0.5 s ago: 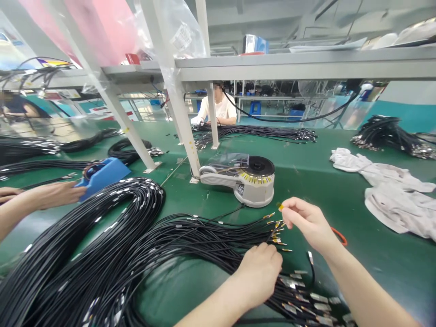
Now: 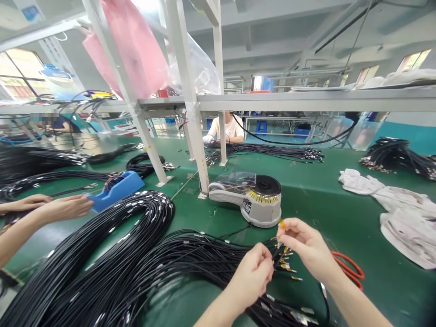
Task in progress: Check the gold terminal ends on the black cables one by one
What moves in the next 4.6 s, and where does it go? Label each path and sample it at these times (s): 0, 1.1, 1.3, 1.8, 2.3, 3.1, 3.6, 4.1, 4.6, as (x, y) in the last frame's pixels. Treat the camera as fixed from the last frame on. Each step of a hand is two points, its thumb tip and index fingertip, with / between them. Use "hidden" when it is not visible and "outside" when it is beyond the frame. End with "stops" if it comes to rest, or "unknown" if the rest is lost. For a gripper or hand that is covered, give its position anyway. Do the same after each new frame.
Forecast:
black cable with metal connector: (270, 249) (254, 235) (255, 237) (256, 239) (258, 239) (254, 235) stops
small yellow tape strip: (282, 224) (255, 222) (256, 220) (254, 220) (256, 221) (257, 219) (259, 228) (262, 224) (269, 224)
left hand: (274, 259)/(271, 261) (256, 238)/(253, 246) (257, 239)/(254, 246) (257, 240)/(254, 247) (258, 240)/(255, 247) (255, 237)/(253, 244) (256, 238)/(254, 245) (256, 238)/(253, 244) (254, 239)/(251, 237)
right hand: (281, 235)/(281, 228) (257, 235)/(256, 223) (258, 238)/(256, 223) (258, 242)/(255, 222) (259, 241)/(257, 225) (257, 237)/(257, 219) (262, 236)/(256, 229) (262, 236)/(258, 224) (268, 230)/(266, 227)

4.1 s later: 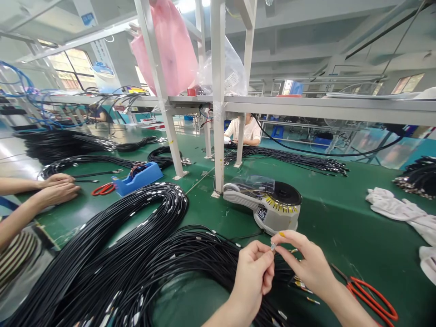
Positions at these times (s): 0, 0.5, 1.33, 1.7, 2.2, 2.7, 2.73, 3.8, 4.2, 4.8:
black cable with metal connector: (273, 247) (271, 245) (273, 246) (273, 247) (268, 244) (273, 248) (273, 248) (280, 253) (283, 256) (294, 264)
small yellow tape strip: (281, 234) (291, 236) (273, 248) (272, 249) (270, 245) (274, 250) (274, 250) (280, 256) (283, 255) (297, 261)
left hand: (275, 248)/(271, 254) (272, 249)/(269, 246) (274, 248)/(274, 249) (276, 249)/(273, 253) (272, 246)/(264, 247) (280, 256)/(270, 254) (279, 255)/(270, 255) (282, 256)/(284, 272) (287, 260)/(286, 264) (290, 274)/(296, 274)
right hand: (280, 247)/(278, 233) (289, 242)/(287, 239) (275, 246)/(279, 259) (274, 248)/(276, 258) (278, 239)/(272, 239) (275, 244)/(274, 250) (275, 244)/(274, 250) (280, 252)/(276, 250) (284, 244)/(290, 255) (311, 211)/(303, 215)

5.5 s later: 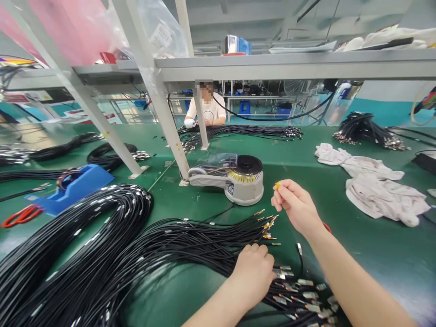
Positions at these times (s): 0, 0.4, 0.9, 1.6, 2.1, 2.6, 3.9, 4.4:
black cable with metal connector: hidden (267, 234) (251, 222) (244, 216) (244, 219) (242, 217) (241, 220) (239, 217)
small yellow tape strip: (277, 185) (270, 192) (253, 200) (246, 204) (244, 203) (247, 202) (241, 221) (241, 220)
left hand: (276, 274)/(273, 268) (264, 241)/(266, 248) (252, 227)/(253, 229) (244, 221)/(244, 225) (244, 220)/(243, 228) (243, 217)/(243, 224) (242, 221)/(243, 226) (237, 215)/(238, 226)
right hand: (279, 187)/(278, 191) (273, 196)/(271, 198) (252, 212)/(252, 205) (244, 217)/(244, 209) (242, 222)/(244, 208) (245, 216)/(245, 207) (243, 220)/(245, 229) (241, 221)/(244, 230)

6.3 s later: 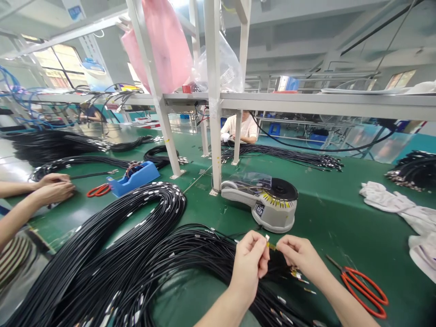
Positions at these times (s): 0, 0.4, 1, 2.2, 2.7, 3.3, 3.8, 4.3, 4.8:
black cable with metal connector: (267, 241) (272, 243) (274, 245) (278, 250) (275, 243) (279, 249) hidden hidden hidden
small yellow tape strip: (270, 245) (272, 245) (274, 244) (278, 250) (274, 244) (279, 250) hidden hidden hidden
small yellow tape strip: hidden hidden hidden hidden hidden hidden (287, 207) (314, 223) (315, 231)
left hand: (267, 238)/(267, 248) (276, 248)/(271, 249) (277, 246)/(274, 253) (280, 252)/(281, 263) (275, 245)/(277, 258) (279, 250)/(280, 263) (295, 298)/(298, 276) (310, 326)/(305, 320) (283, 259)/(280, 266)
right hand: (275, 242)/(280, 255) (278, 245)/(276, 247) (276, 242)/(275, 250) (279, 246)/(281, 251) (281, 244)/(279, 254) (282, 248)/(281, 252) (288, 201)/(287, 209) (316, 225)/(318, 236) (318, 235)/(315, 237)

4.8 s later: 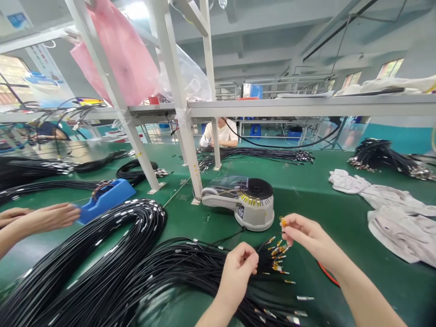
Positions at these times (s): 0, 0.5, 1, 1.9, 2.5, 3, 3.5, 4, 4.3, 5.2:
black cable with metal connector: (258, 253) (290, 278) (274, 264) (251, 245) (251, 245) (252, 245) (241, 245) (247, 242) stops
small yellow tape strip: (283, 223) (278, 241) (267, 243) (250, 248) (251, 249) (247, 249) (243, 249) (247, 243) stops
left hand: (259, 255)/(257, 263) (298, 302)/(300, 300) (300, 306)/(296, 287) (250, 244)/(249, 249) (250, 245)/(247, 252) (251, 245)/(247, 253) (237, 239)/(237, 253) (249, 245)/(243, 250) (247, 243)/(245, 252) (246, 245)/(248, 255)
right hand: (285, 226)/(284, 228) (291, 256)/(280, 261) unknown

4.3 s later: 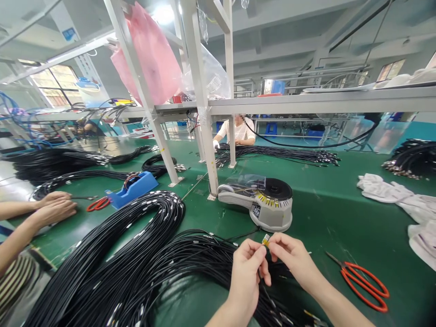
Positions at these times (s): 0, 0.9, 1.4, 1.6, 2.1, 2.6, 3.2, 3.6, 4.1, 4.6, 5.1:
black cable with metal connector: (266, 242) (265, 242) (273, 250) (271, 253) (278, 263) (311, 281) hidden hidden hidden hidden hidden
black cable with metal connector: hidden hidden hidden hidden hidden hidden hidden hidden (293, 262) (270, 250) (281, 259)
small yellow tape strip: (266, 243) (265, 244) (270, 251) (272, 254) (278, 263) (309, 282) hidden hidden hidden hidden hidden
small yellow tape strip: hidden hidden hidden hidden hidden hidden (280, 204) (360, 226) (314, 244) (275, 236) (280, 233)
left hand: (266, 244)/(263, 253) (265, 246)/(266, 256) (274, 253)/(275, 263) (270, 256)/(273, 268) (279, 262)/(283, 278) (309, 314)/(300, 305) outside/(304, 321) (304, 319)/(309, 296) (288, 271)/(288, 275) (277, 256)/(280, 267) (282, 283)/(273, 290)
right hand: (269, 242)/(271, 252) (275, 237)/(271, 237) (275, 247)/(277, 256) (275, 248)/(275, 256) (278, 251)/(282, 261) (295, 220)/(289, 224) (282, 202)/(286, 209) (355, 228)/(354, 229) (316, 254)/(311, 245) (274, 245)/(273, 239) (281, 243)/(282, 232)

